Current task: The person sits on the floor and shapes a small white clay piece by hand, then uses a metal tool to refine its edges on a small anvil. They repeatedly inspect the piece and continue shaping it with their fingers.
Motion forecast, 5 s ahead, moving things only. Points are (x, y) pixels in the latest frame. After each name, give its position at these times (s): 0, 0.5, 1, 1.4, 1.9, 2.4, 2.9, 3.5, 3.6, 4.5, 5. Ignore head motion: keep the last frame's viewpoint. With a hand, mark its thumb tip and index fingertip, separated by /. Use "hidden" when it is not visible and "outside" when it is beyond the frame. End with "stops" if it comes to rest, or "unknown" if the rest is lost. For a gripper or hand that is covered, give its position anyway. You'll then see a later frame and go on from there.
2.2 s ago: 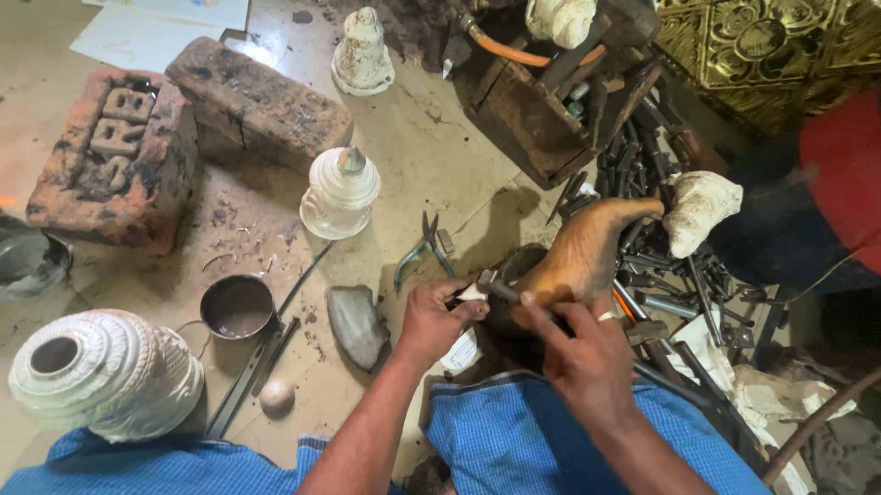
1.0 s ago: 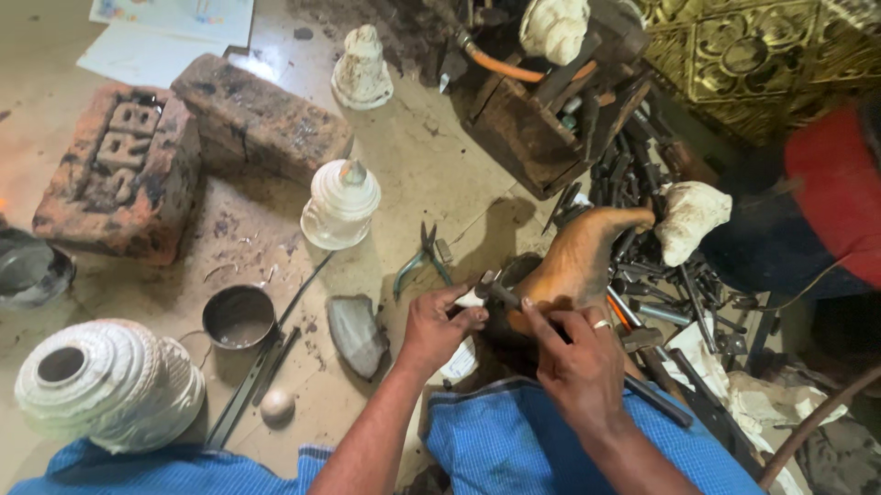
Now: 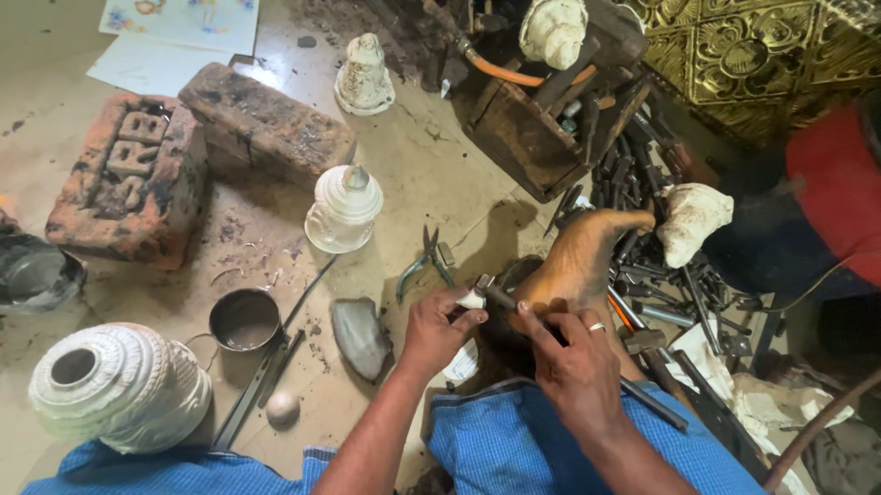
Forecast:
small dark metal hammer: (571, 345) (557, 341) (536, 340) (552, 334) (537, 334) (534, 336) (549, 333) (529, 337) (543, 335) (533, 335) (544, 331)
right hand: (539, 344)/(520, 301) (562, 377)/(571, 326) (557, 390)/(541, 329) (557, 381)/(549, 325) (552, 384)/(544, 326) (547, 384)/(537, 328) (553, 381)/(546, 326) (545, 388)/(535, 332) (544, 381)/(539, 329) (540, 382)/(533, 328) (547, 373)/(543, 323)

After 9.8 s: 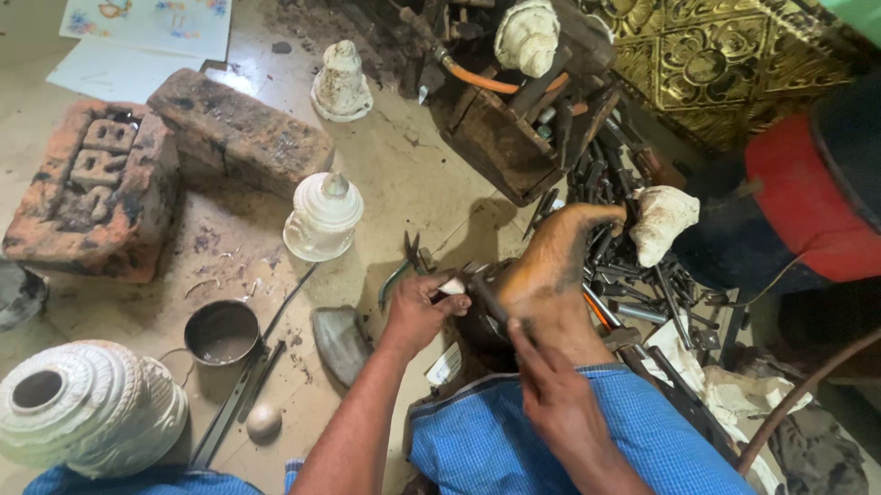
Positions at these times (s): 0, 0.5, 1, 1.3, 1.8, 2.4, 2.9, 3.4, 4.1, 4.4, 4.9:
small white cone-shaped piece: (453, 286) (451, 285) (457, 284) (461, 283) (468, 310) (461, 310) (459, 312) (457, 310) (459, 311) (459, 308) (456, 315)
small dark metal hammer: (513, 331) (513, 331) (528, 333) (560, 355) (562, 376) (554, 353) (533, 358) (529, 355) (528, 360) (521, 358) (516, 360)
left hand: (467, 301)/(458, 279) (465, 297)/(464, 287) (471, 292)/(461, 280) (475, 297)/(467, 274) (481, 321)/(475, 291) (476, 331)/(468, 294) (474, 329)/(460, 295) (471, 327)/(458, 296) (472, 327)/(460, 297) (470, 324)/(459, 297) (469, 331)/(458, 298)
right hand: (524, 375)/(521, 325) (523, 375)/(517, 327) (531, 366)/(530, 321) (565, 406)/(573, 356) (568, 422)/(579, 371) (560, 366)/(572, 318) (532, 375)/(534, 335) (527, 382)/(522, 334) (522, 388)/(516, 339) stops

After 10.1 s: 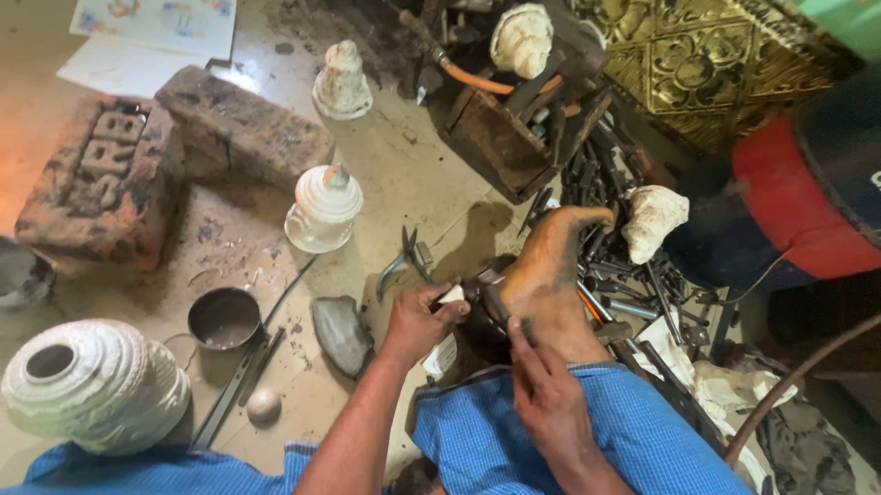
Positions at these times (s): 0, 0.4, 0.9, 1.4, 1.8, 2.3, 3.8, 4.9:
small white cone-shaped piece: (453, 294) (448, 296) (450, 295) (447, 292) (451, 290) (423, 349) outside (443, 424)
small dark metal hammer: (519, 338) (505, 340) (506, 338) (503, 338) (511, 340) (671, 337) (681, 389) (681, 389)
left hand: (466, 304)/(453, 282) (461, 307)/(456, 291) (459, 308)/(459, 284) (461, 307)/(461, 299) (462, 305)/(464, 295) (433, 363)/(430, 331) outside (268, 439)/(282, 416)
right hand: (512, 362)/(512, 319) (506, 368)/(499, 320) (509, 367)/(506, 322) (506, 370)/(502, 324) (508, 368)/(507, 322) (679, 378)/(668, 330) outside (450, 427)/(429, 411)

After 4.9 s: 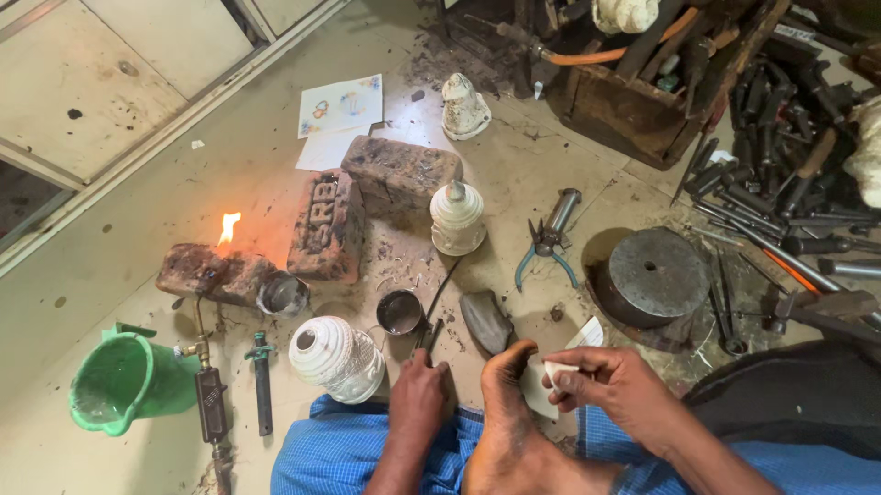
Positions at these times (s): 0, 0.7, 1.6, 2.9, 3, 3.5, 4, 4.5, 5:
small white cone-shaped piece: (557, 373) (564, 384) (564, 429) (549, 438) (549, 437) (546, 439) (546, 441) (547, 444) (543, 437)
small pale rounded dome piece: hidden (533, 391) (543, 428) (535, 431) (534, 432) (530, 434) (531, 436) (533, 441) (528, 428)
left hand: (434, 386)/(442, 370) (534, 413)/(529, 366) (547, 459)/(542, 402) (524, 437)/(537, 404) (528, 445)/(537, 405) (531, 455)/(533, 408) (534, 460)/(535, 409) (538, 464)/(537, 414) (523, 442)/(540, 411)
right hand: (561, 373)/(546, 363) (573, 399)/(562, 371) (596, 435)/(569, 411) (583, 448)/(563, 425) (584, 449)/(564, 424) (586, 449)/(565, 427) (587, 457)/(563, 433) (586, 463)/(565, 435) (582, 474)/(556, 418)

